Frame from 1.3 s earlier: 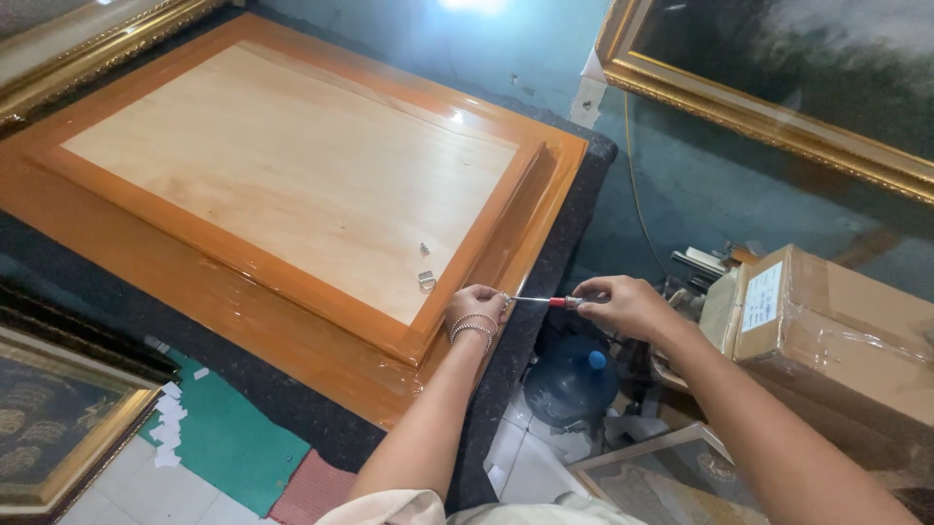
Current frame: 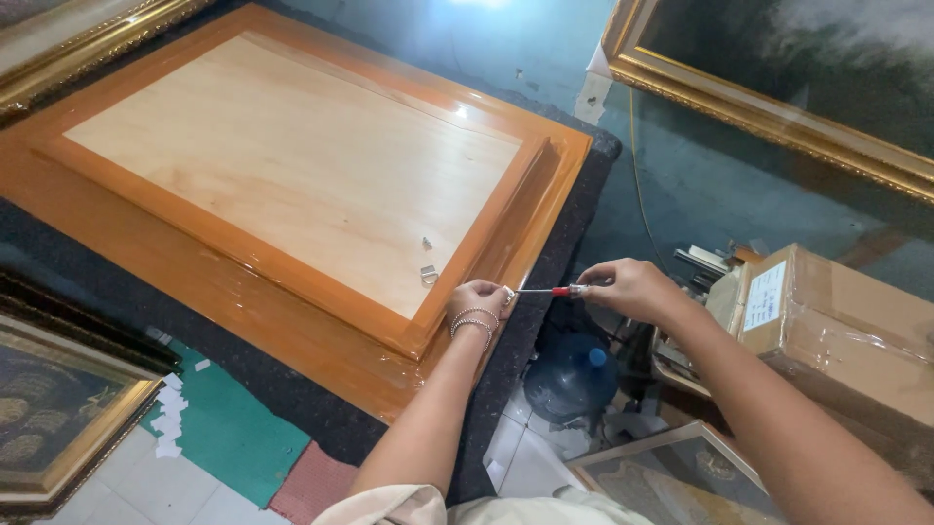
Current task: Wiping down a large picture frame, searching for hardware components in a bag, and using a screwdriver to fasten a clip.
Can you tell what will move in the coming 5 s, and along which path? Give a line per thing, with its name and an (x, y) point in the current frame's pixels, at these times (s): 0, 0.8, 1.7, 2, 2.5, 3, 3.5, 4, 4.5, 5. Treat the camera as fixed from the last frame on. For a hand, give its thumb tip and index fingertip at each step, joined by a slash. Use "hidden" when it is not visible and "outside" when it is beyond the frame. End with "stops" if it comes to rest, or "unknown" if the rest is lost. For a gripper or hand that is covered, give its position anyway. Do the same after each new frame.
screwdriver with red and clear handle: (562, 292) (557, 291) (565, 294) (564, 294) (567, 296) (563, 295) (530, 283) (520, 283) (524, 286) (519, 279)
left hand: (511, 294)/(507, 293) (510, 297)/(507, 293) (505, 288)/(501, 287) (504, 293)/(500, 291) (504, 291)/(500, 290) (505, 294)/(500, 291) (505, 299)/(503, 298) (502, 299)/(504, 298) (500, 313)/(486, 301) (503, 313)/(493, 302)
right hand: (579, 289)/(578, 277) (576, 294)/(574, 277) (584, 304)/(583, 283) (584, 302)/(580, 282) (586, 299)/(584, 282) (583, 297)/(580, 283) (550, 275)/(534, 262) (527, 276)/(523, 272) (544, 265)/(528, 263) (541, 262)/(533, 252)

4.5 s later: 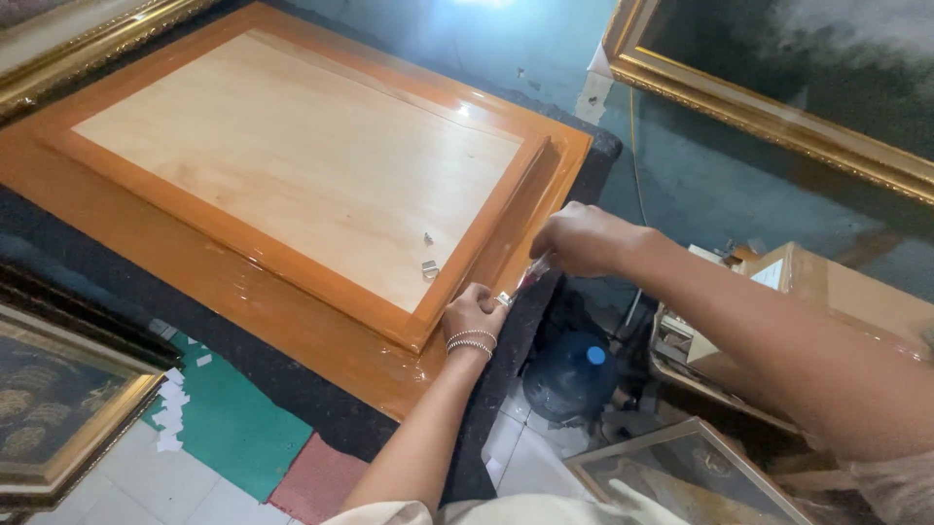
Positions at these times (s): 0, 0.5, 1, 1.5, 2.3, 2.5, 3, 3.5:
right hand: (547, 258)/(531, 256) (545, 255)/(536, 246) (515, 258)/(517, 248) (517, 251)/(514, 245) (500, 239)/(537, 250) (519, 260)/(511, 271) (536, 260)/(527, 272) (515, 261)/(513, 256)

